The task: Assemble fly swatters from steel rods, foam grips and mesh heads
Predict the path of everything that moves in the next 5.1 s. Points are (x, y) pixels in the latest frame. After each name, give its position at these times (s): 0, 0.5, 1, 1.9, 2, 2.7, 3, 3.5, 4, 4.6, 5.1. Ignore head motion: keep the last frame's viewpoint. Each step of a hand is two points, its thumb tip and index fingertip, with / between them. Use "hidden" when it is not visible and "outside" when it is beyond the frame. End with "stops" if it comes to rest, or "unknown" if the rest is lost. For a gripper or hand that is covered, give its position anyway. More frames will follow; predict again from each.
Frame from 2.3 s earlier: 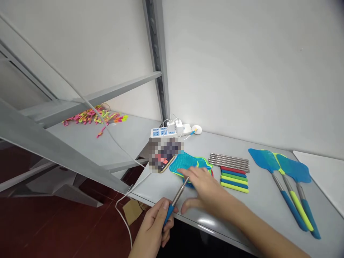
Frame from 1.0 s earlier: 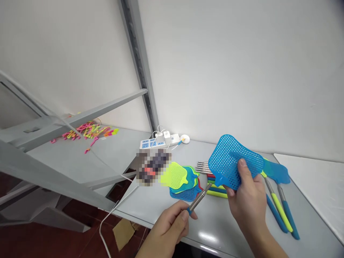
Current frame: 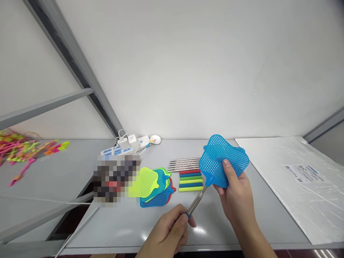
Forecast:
steel rod with blue grip: (190, 211) (183, 212) (187, 213) (194, 197) (188, 194) (171, 210) (171, 206) (203, 202) (217, 194) (223, 194) (219, 197)
blue mesh swatter head: (223, 162) (220, 166) (220, 179) (300, 187) (294, 192) (279, 201) (306, 184) (330, 179) (315, 164) hidden hidden
left hand: (188, 212)/(194, 227) (180, 213)/(185, 231) (189, 217)/(196, 214) (160, 197)/(169, 195) (161, 205)/(168, 200) (177, 200)/(178, 228) (144, 199)/(142, 226) (159, 197)/(157, 225) (150, 195)/(148, 222) (163, 195)/(160, 217) (140, 200)/(142, 225)
right hand: (225, 160)/(226, 176) (209, 178)/(220, 198) (196, 198)/(193, 199) (241, 189)/(235, 188) (236, 190)/(227, 192) (220, 202)/(212, 204) (261, 182)/(259, 184) (228, 194)/(218, 197) (250, 182)/(240, 188) (218, 192)/(212, 194) (212, 197)/(208, 200)

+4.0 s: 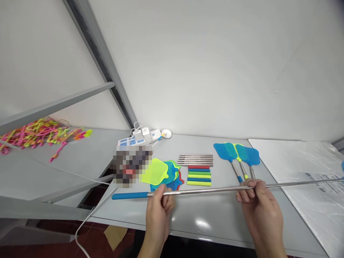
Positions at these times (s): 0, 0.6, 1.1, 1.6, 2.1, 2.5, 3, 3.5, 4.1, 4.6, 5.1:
steel rod with blue grip: (226, 189) (233, 190) (230, 192) (230, 193) (214, 185) (209, 190) (185, 193) (181, 192) (183, 197) (224, 194) (219, 213)
blue mesh swatter head: (342, 167) hidden hidden hidden (314, 165) (301, 177) (255, 174) (252, 173) (238, 174) (258, 148) (199, 150)
left hand: (162, 182)/(159, 206) (173, 183)/(169, 202) (152, 186)/(153, 207) (145, 185)/(146, 206) (135, 185)/(136, 205) (149, 183)/(151, 202) (153, 185)/(155, 203) (151, 186)/(154, 206) (168, 185)/(174, 206) (213, 210)/(221, 218) (200, 165)/(205, 174)
right hand: (261, 181)/(251, 186) (227, 187)/(220, 189) (221, 191)/(216, 193) (210, 194)/(206, 192) (212, 186)/(208, 183) (185, 195)/(185, 190) (192, 190)/(189, 190) (223, 181)/(216, 181) (207, 187)/(203, 186) (234, 177)/(226, 187) (215, 193)/(216, 214)

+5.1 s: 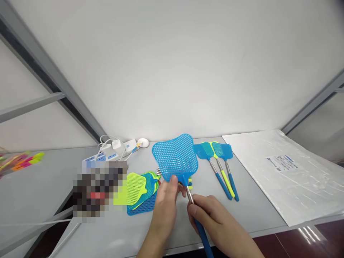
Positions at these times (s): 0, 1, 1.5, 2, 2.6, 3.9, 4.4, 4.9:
steel rod with blue grip: (198, 222) (226, 172) (225, 174) (227, 176) hidden (228, 179) stops
blue mesh swatter head: (175, 158) (216, 149) stops
neon yellow foam grip: (190, 188) (190, 188) (190, 188) (190, 188) (190, 188) (179, 226) outside outside
telescopic steel rod: (175, 161) (175, 161) (175, 161) (175, 161) (174, 161) (300, 232) outside hidden
left hand: (173, 176)/(181, 184) (162, 202)/(167, 212) unknown
right hand: (190, 203)/(194, 225) (225, 171)/(228, 175) (225, 174)/(226, 177) (226, 173)/(229, 178) (175, 159)/(175, 162) (313, 230)/(320, 228) outside unknown

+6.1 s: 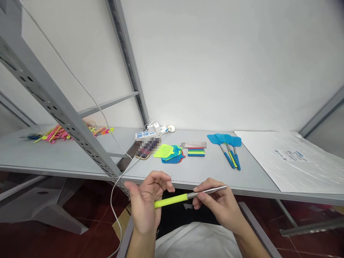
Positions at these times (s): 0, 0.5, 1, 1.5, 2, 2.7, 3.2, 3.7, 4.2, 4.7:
neon yellow foam grip: (171, 201) (175, 196) (151, 171) (146, 170) (152, 169) (186, 194) (190, 195) (190, 197) (187, 198) (196, 197)
telescopic steel rod: (196, 194) (197, 190) (155, 161) (151, 162) (156, 161) (205, 182) (210, 183) (211, 187) stops
neon yellow mesh swatter head: (164, 151) (164, 151) (164, 151) (158, 153) (170, 147) (240, 159) (254, 160) (255, 163) stops
left hand: (126, 181)/(169, 181) (142, 175)/(174, 178) (150, 170)/(156, 174) (145, 167)/(151, 172) (151, 167)/(156, 171) (195, 190)/(199, 188) (199, 191)/(204, 190) (200, 194)/(205, 191) (195, 195)/(198, 190) (199, 192)/(201, 206)
right hand: (200, 195)/(195, 194) (195, 192)/(192, 190) (161, 166)/(162, 154) (158, 159)/(155, 142) (164, 152)/(173, 134) (250, 156)/(246, 154) (266, 162)/(261, 155) (268, 167)/(264, 157) (270, 166)/(264, 158) (269, 165)/(260, 162)

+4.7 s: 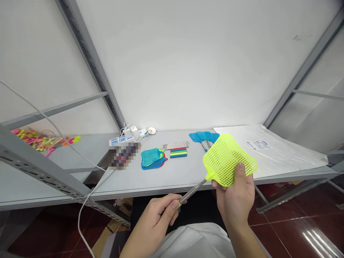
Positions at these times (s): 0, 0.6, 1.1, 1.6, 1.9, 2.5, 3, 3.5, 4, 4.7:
neon yellow foam grip: (176, 206) (161, 209) (158, 199) (156, 191) (164, 167) (120, 148) (99, 142) (114, 136) (112, 135) (138, 147)
telescopic steel rod: (190, 193) (184, 190) (178, 191) (174, 178) (178, 154) (168, 146) (169, 143) (172, 143) (180, 142) (197, 138)
neon yellow mesh swatter head: (229, 161) (217, 156) (206, 160) (200, 157) (196, 131) (206, 124) (213, 115) (222, 120) (229, 115) hidden
left hand: (179, 200)/(182, 214) (172, 201)/(178, 202) (170, 197)/(177, 204) (140, 192)/(168, 179) (138, 181)/(169, 158) (139, 150)/(143, 152) (113, 147)/(119, 148) (145, 141)/(152, 144) (146, 139)/(151, 142) (140, 146)/(146, 150)
right hand: (240, 162)/(233, 160) (208, 167)/(210, 176) (195, 170)/(199, 179) (182, 170)/(180, 174) (184, 145)/(182, 151) (202, 136)/(201, 139) (227, 132)/(229, 135) (210, 137)/(207, 141) (230, 132)/(229, 135) (210, 137)/(209, 142)

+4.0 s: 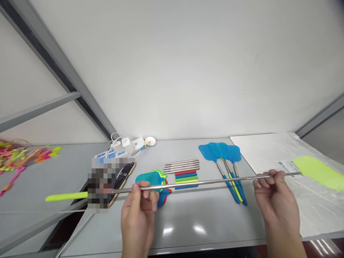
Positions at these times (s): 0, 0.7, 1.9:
neon yellow foam grip: (67, 196) (124, 203) (140, 210)
telescopic steel rod: (193, 183) (228, 187) (190, 193)
neon yellow mesh swatter head: (321, 173) hidden (245, 172)
left hand: (138, 184)/(148, 183) (127, 198)/(139, 200) (141, 203)/(153, 203)
right hand: (279, 169)/(273, 172) (246, 180)/(242, 186) (198, 186)/(191, 177)

